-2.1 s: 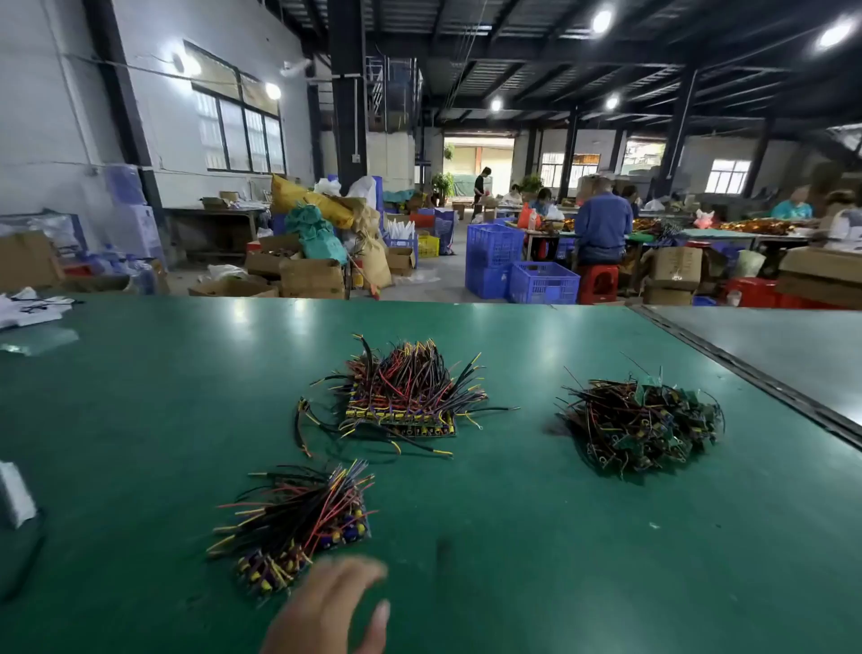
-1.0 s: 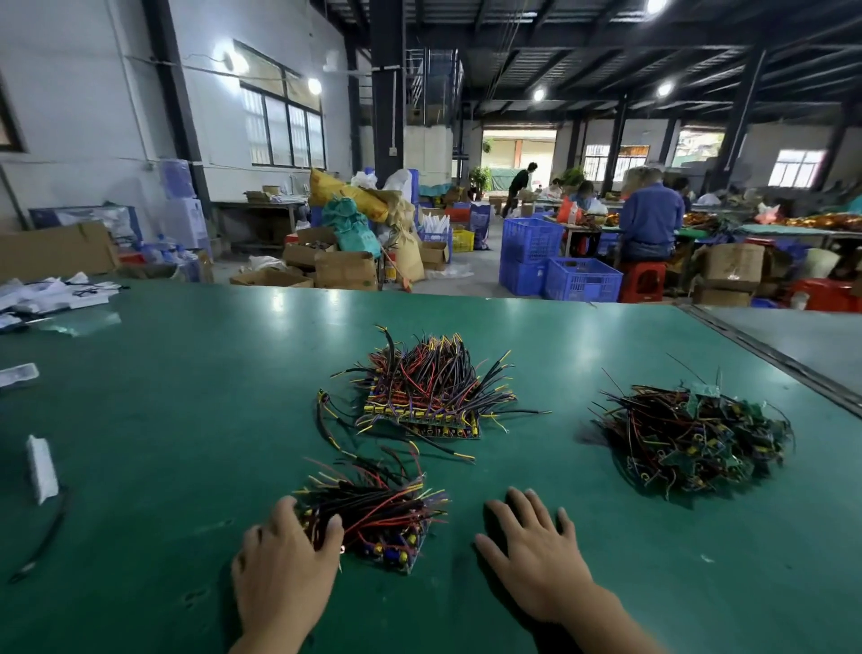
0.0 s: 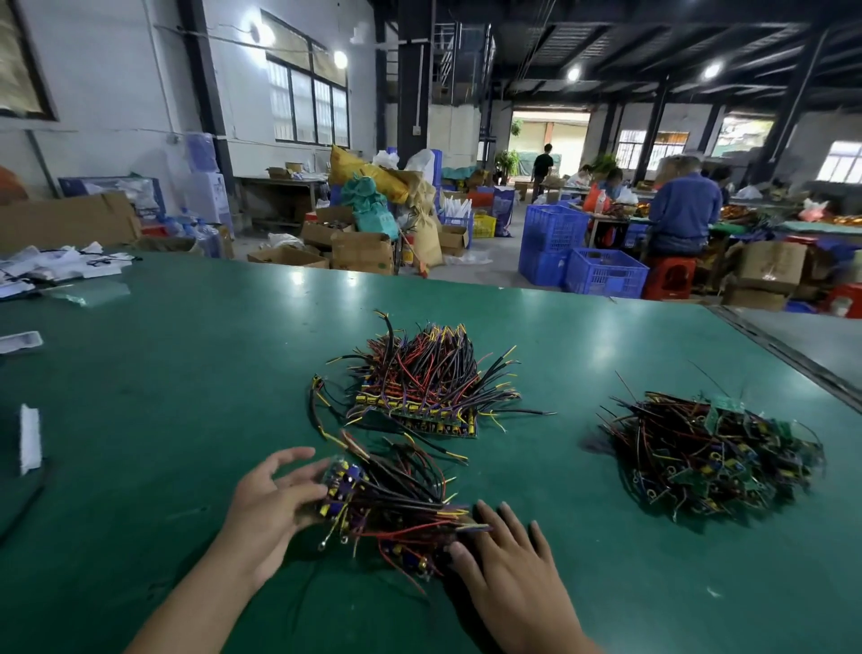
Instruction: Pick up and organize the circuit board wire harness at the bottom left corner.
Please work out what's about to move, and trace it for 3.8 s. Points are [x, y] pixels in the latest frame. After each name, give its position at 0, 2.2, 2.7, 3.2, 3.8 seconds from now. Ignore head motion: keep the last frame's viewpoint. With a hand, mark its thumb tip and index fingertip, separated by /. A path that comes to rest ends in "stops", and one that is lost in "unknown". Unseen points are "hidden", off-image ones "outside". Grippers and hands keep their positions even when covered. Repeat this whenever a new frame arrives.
circuit board panel with wires: [361, 496] [414, 525] stops

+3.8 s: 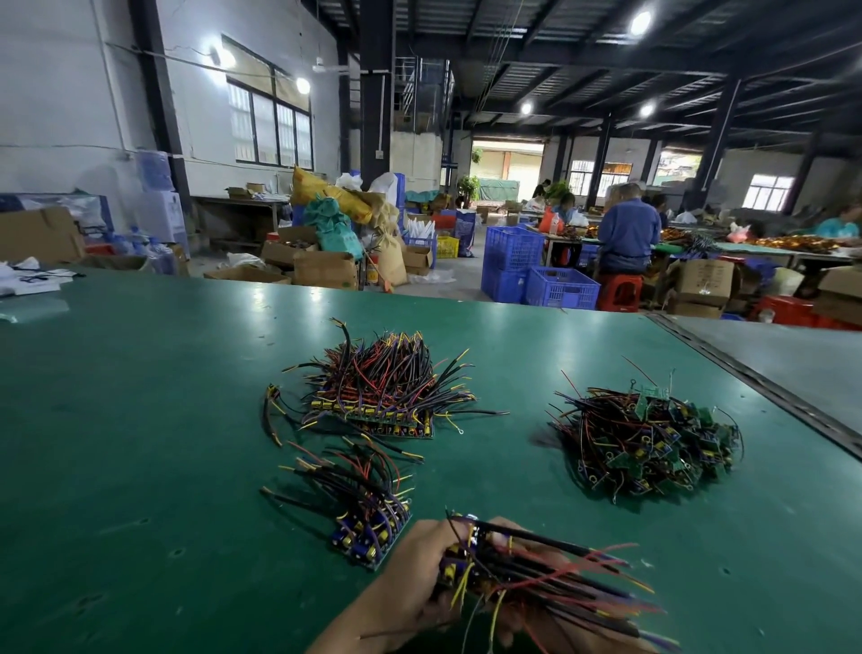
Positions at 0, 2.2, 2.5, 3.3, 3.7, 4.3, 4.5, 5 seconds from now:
small wired circuit board bundle: hidden [462, 527] [437, 528] [419, 489] [441, 485] [469, 503] [490, 520] [486, 527]
small circuit board bundle with red and black wires: hidden [486, 528] [485, 523] [501, 547] stops

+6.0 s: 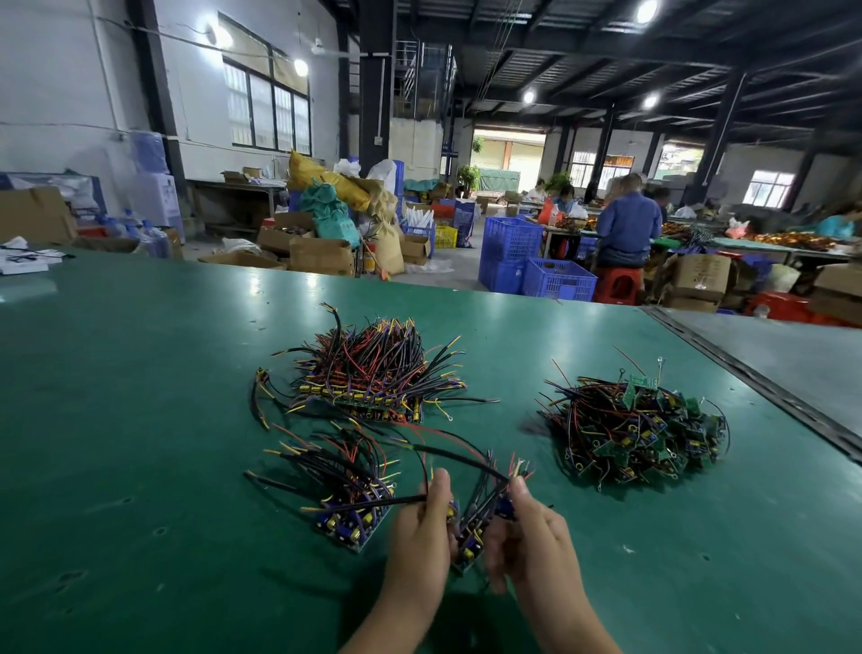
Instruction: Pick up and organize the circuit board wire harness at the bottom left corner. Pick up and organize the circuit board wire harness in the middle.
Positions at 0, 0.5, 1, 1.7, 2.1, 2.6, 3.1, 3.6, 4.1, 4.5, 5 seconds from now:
small wired circuit board bundle: [478, 502] [468, 503] [452, 509] [459, 510] [451, 521] [449, 528] [461, 514] [572, 392] [549, 443] [540, 448] [558, 457]
small circuit board bundle with red and black wires: [471, 529] hidden hidden hidden hidden hidden hidden [485, 526] [458, 504] [438, 469] [467, 485]
left hand: [447, 471]/[459, 521] [463, 486]/[486, 496] [472, 493]/[483, 498] [461, 481]/[489, 467] [451, 484]/[453, 481] [441, 473]/[448, 485] [436, 459]/[452, 482] [513, 563]/[491, 516] [469, 519]/[454, 503] [441, 484]/[427, 485] [479, 514]/[449, 489]
right hand: [510, 479]/[490, 550] [481, 500]/[463, 506] [450, 536]/[443, 502] [447, 529]/[454, 479] [448, 550]/[444, 506] [429, 565]/[436, 531] [462, 549]/[443, 493] [558, 404]/[560, 389] [560, 468]/[555, 454] [544, 473]/[545, 442] [490, 489]/[467, 503]

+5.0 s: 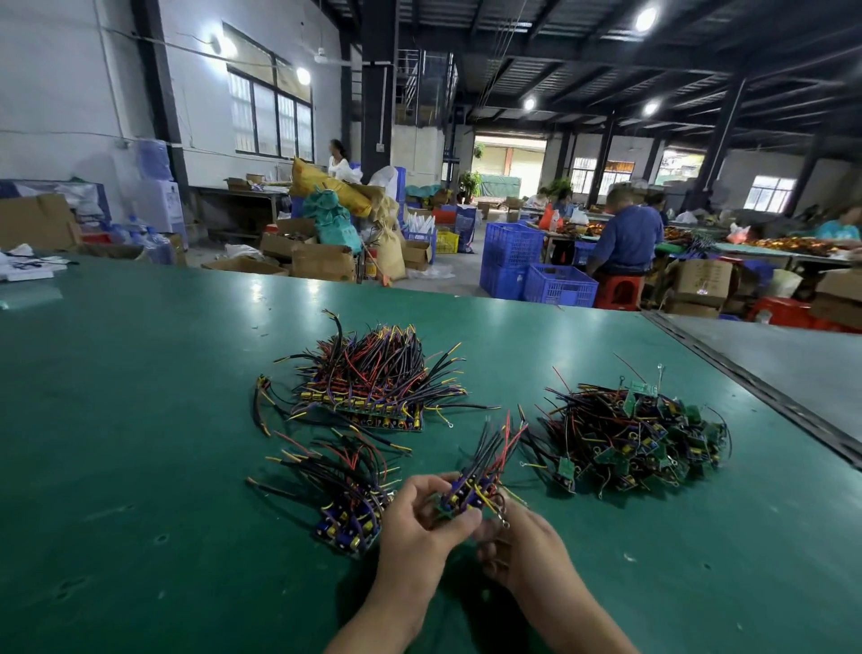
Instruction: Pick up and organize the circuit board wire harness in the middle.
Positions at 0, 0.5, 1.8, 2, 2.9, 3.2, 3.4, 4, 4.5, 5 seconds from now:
small circuit board bundle with red and black wires: [467, 492] [481, 490] [449, 503] [460, 498] [436, 504] [445, 501] [456, 502] [467, 510] [471, 519] [465, 518]
left hand: [480, 521]/[450, 496] [465, 521]/[459, 488] [434, 484]/[434, 494] [451, 492]/[446, 511] [409, 483]/[421, 491] [423, 476]/[432, 476] [443, 481]/[451, 481] [450, 476]/[471, 520] [449, 472]/[497, 514] [448, 473]/[479, 517]
right hand: [491, 496]/[468, 510] [495, 510]/[481, 498] [459, 528]/[448, 489] [453, 518]/[460, 484] [472, 557]/[445, 566] [464, 530]/[455, 509] [462, 516]/[460, 509] [459, 510]/[459, 494] [466, 503]/[463, 512] [475, 496]/[458, 514]

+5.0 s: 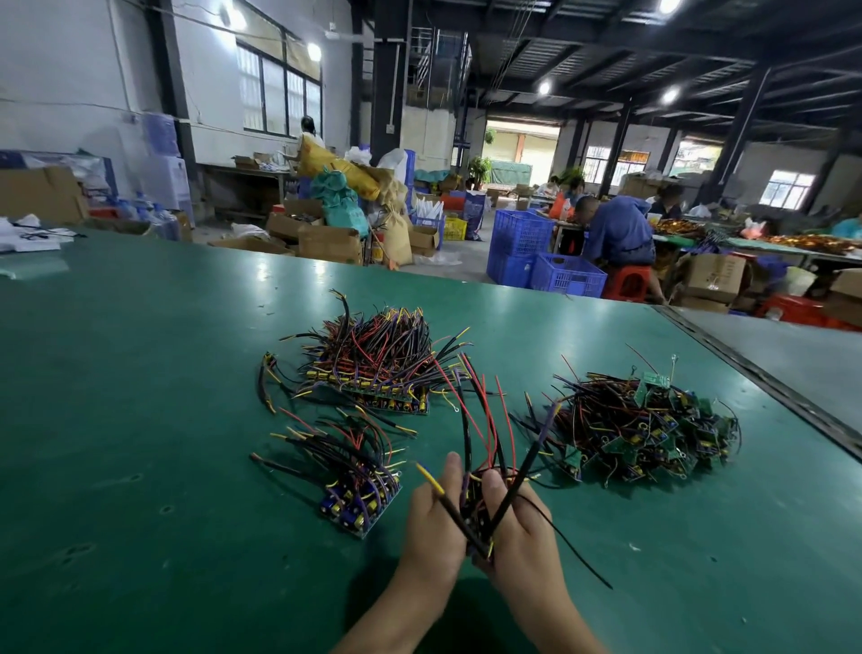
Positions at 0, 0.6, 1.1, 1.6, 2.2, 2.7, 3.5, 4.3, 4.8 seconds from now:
small circuit board bundle with red and black wires: [470, 502] [401, 474] [431, 458] [467, 476] [470, 477] [473, 479] [474, 499] [475, 502] [480, 514]
narrow circuit board strip with wires: [492, 519] [512, 517] [527, 552] [547, 581] [509, 568] [495, 550] stops
left hand: [454, 456]/[483, 501] [371, 432]/[397, 471] [423, 439]/[428, 462] [460, 464]/[471, 494] [462, 466]/[472, 497] [463, 466]/[468, 503] [446, 496]/[470, 504] [461, 475]/[486, 514] [457, 485]/[459, 534]
right hand: [481, 479]/[463, 497] [509, 482]/[503, 521] [495, 516]/[506, 525] [501, 591]/[520, 502] [498, 522]/[504, 535] [517, 494]/[508, 501] [498, 484]/[504, 528] [484, 494]/[484, 529] [485, 487]/[494, 554]

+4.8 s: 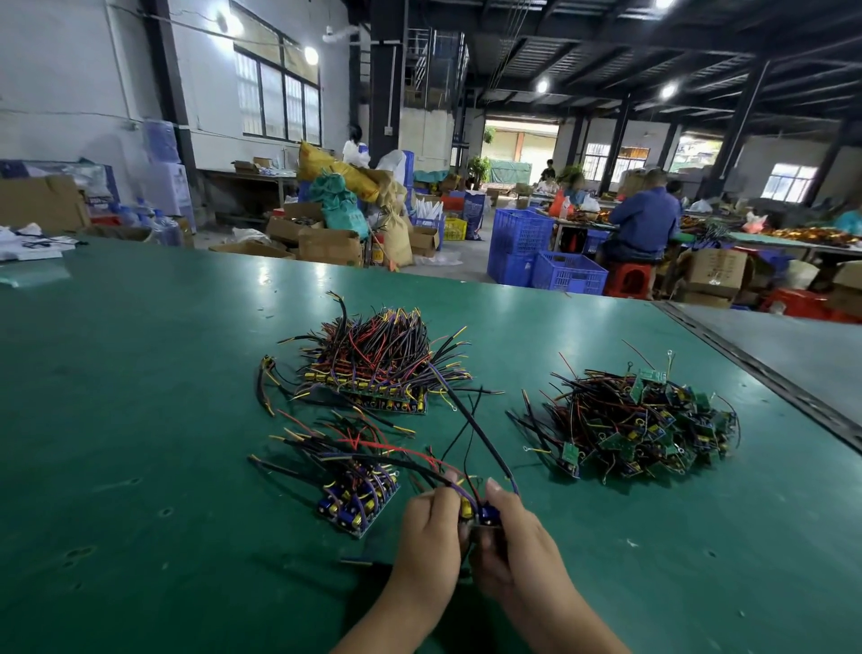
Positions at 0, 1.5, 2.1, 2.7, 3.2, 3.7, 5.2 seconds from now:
small circuit board bundle with red and black wires: [475, 511] [474, 503] [491, 503] [484, 516] [467, 523] [529, 492] [541, 425]
narrow circuit board strip with wires: [471, 553] [471, 553] [471, 553] [471, 553] [471, 553] [471, 553] [448, 477]
left hand: [452, 483]/[454, 531] [466, 494]/[480, 461] [496, 534]/[491, 458] [517, 516]/[494, 515] [484, 488]/[478, 490] [476, 482]/[475, 468] [469, 501]/[465, 485]
right hand: [480, 484]/[489, 551] [469, 501]/[460, 497] [484, 521]/[513, 435] [463, 551]/[482, 471] [456, 557]/[438, 502] [508, 487]/[495, 474] [518, 455]/[514, 440]

